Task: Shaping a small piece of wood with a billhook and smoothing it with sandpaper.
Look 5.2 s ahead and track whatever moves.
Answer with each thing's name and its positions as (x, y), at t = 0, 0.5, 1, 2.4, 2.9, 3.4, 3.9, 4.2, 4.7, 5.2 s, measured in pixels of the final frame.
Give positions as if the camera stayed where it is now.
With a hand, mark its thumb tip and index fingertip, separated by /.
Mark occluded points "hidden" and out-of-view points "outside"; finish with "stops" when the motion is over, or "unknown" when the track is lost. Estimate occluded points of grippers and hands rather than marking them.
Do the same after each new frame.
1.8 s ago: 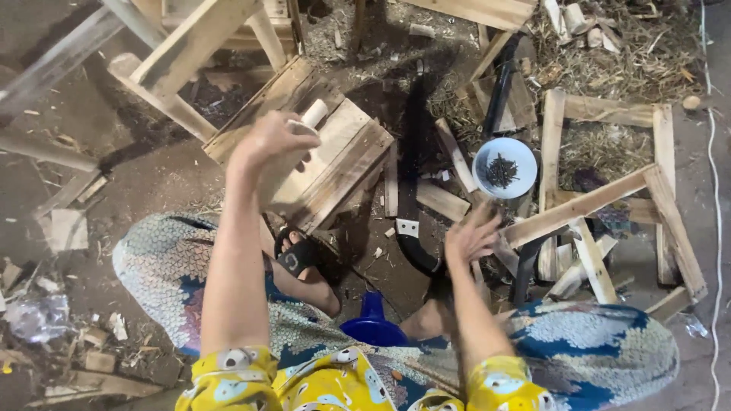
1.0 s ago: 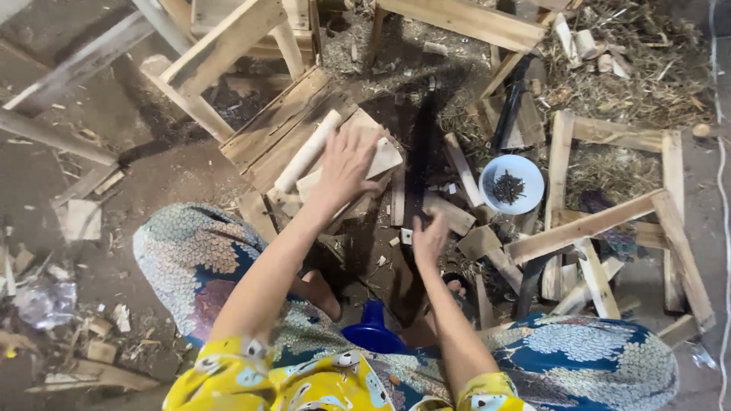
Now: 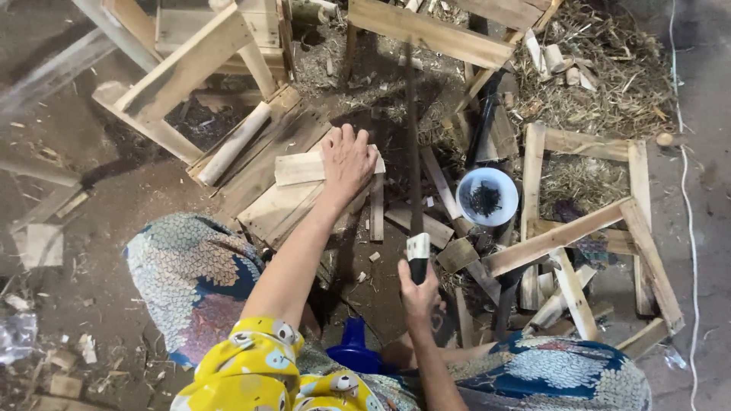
hand saw with black and white handle: (413, 171) (382, 176) (382, 184) (377, 143) (380, 175) (378, 162) (378, 152) (380, 151) (385, 182) (385, 173)
right hand: (401, 262)/(405, 260) (390, 283)/(396, 259) (385, 285)/(396, 267) (380, 249)/(384, 242) (380, 264)/(385, 266) (381, 258)/(389, 251) (384, 253)/(388, 251) (383, 253)/(389, 250) (385, 276)/(389, 275) (385, 268)/(394, 263)

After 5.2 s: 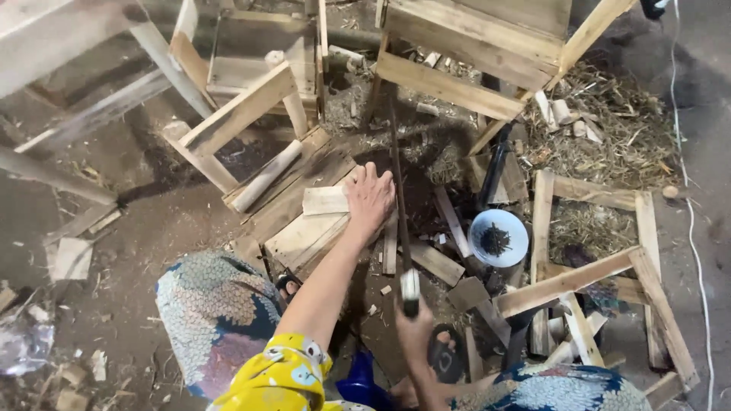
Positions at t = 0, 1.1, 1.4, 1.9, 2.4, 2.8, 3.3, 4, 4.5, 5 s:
hand saw with black and white handle: (401, 208) (400, 213) (398, 226) (397, 199) (398, 186) (399, 193) (398, 223) (402, 211) (401, 197) (406, 198)
right hand: (395, 302)/(404, 297) (395, 308)/(403, 296) (393, 318)/(404, 309) (399, 302)/(404, 295) (399, 287)/(404, 277) (397, 285)/(405, 279) (395, 315)/(407, 300) (394, 308)/(412, 286) (396, 291)/(413, 265) (402, 292)/(418, 276)

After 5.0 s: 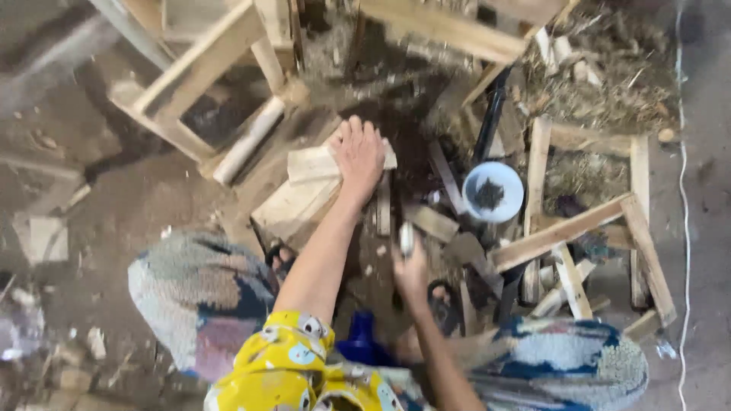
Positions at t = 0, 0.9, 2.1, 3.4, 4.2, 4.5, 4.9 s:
hand saw with black and white handle: (395, 160) (395, 173) (387, 184) (387, 172) (387, 174) (386, 171) (383, 168)
right hand: (394, 256)/(409, 239) (388, 266)/(405, 244) (385, 270)/(399, 247) (383, 254)/(395, 237) (385, 269)/(397, 252) (384, 260)/(396, 245) (383, 261)/(391, 246)

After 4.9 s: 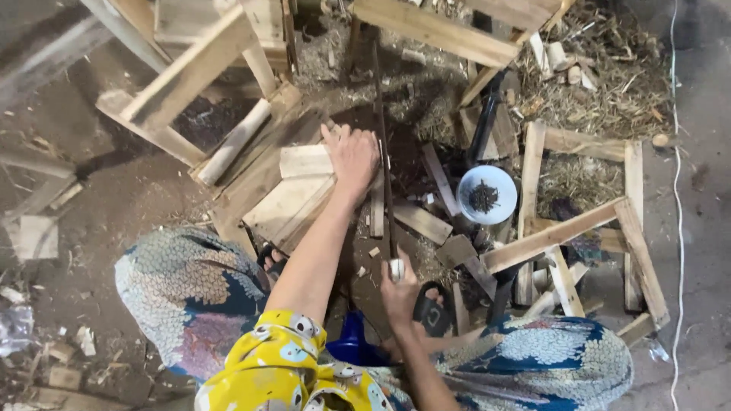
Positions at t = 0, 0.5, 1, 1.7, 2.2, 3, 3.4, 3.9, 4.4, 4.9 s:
hand saw with black and white handle: (385, 174) (389, 159) (387, 151) (388, 178) (390, 201) (385, 166) (386, 168) (385, 186) (388, 176) (417, 163)
left hand: (373, 137)/(367, 147) (376, 135)/(370, 144) (374, 138)/(369, 147) (377, 142)/(368, 151) (374, 142)/(365, 154) (376, 143)/(368, 151) (373, 140)/(366, 149) (373, 138)/(365, 148) (372, 133)/(365, 143) (379, 153)/(374, 145)
right hand: (385, 266)/(393, 251) (384, 245)/(394, 240) (382, 243)/(391, 236) (390, 269)/(407, 240) (391, 286)/(406, 262) (387, 252)/(395, 239) (386, 249)/(393, 236) (384, 270)/(395, 256) (385, 266)/(394, 258) (401, 262)/(405, 253)

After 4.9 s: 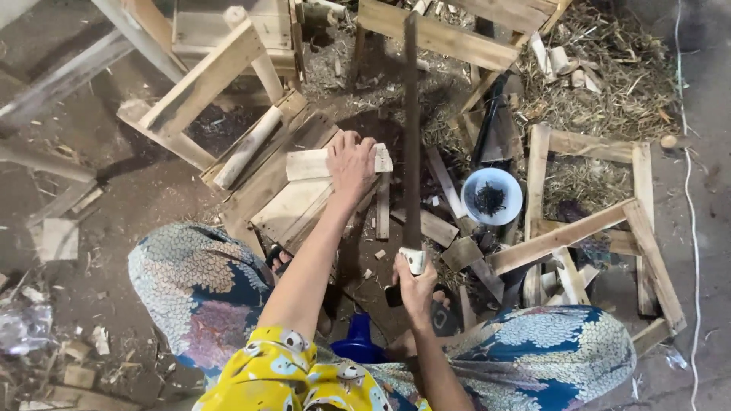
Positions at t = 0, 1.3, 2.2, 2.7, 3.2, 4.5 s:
hand saw with black and white handle: (412, 160) (385, 186) (383, 150) (401, 175) (398, 176) (384, 190)
right hand: (399, 257)/(402, 248) (389, 277)/(398, 253) (383, 253)/(396, 232) (395, 264)/(411, 247) (395, 265)/(406, 248) (387, 271)/(397, 247)

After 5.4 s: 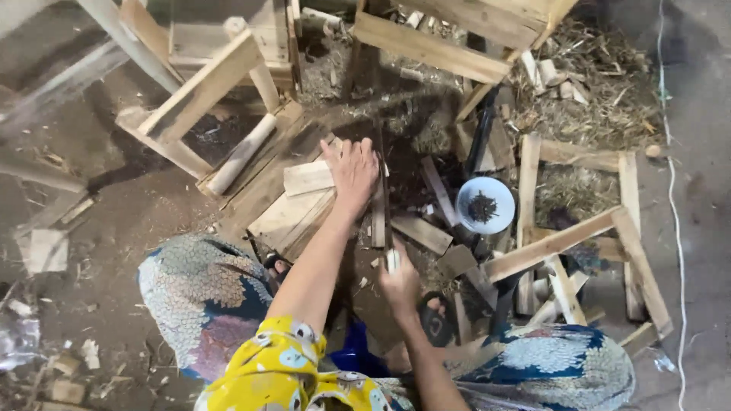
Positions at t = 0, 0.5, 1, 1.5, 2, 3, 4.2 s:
hand saw with black and white handle: (385, 178) (403, 172) (388, 182) (388, 177) (387, 145) (399, 177) (384, 160)
right hand: (385, 261)/(395, 246) (395, 257)/(407, 248) (396, 272)/(404, 252) (391, 265)/(397, 252) (392, 237)/(398, 234) (397, 265)/(411, 252) (383, 247)/(393, 236)

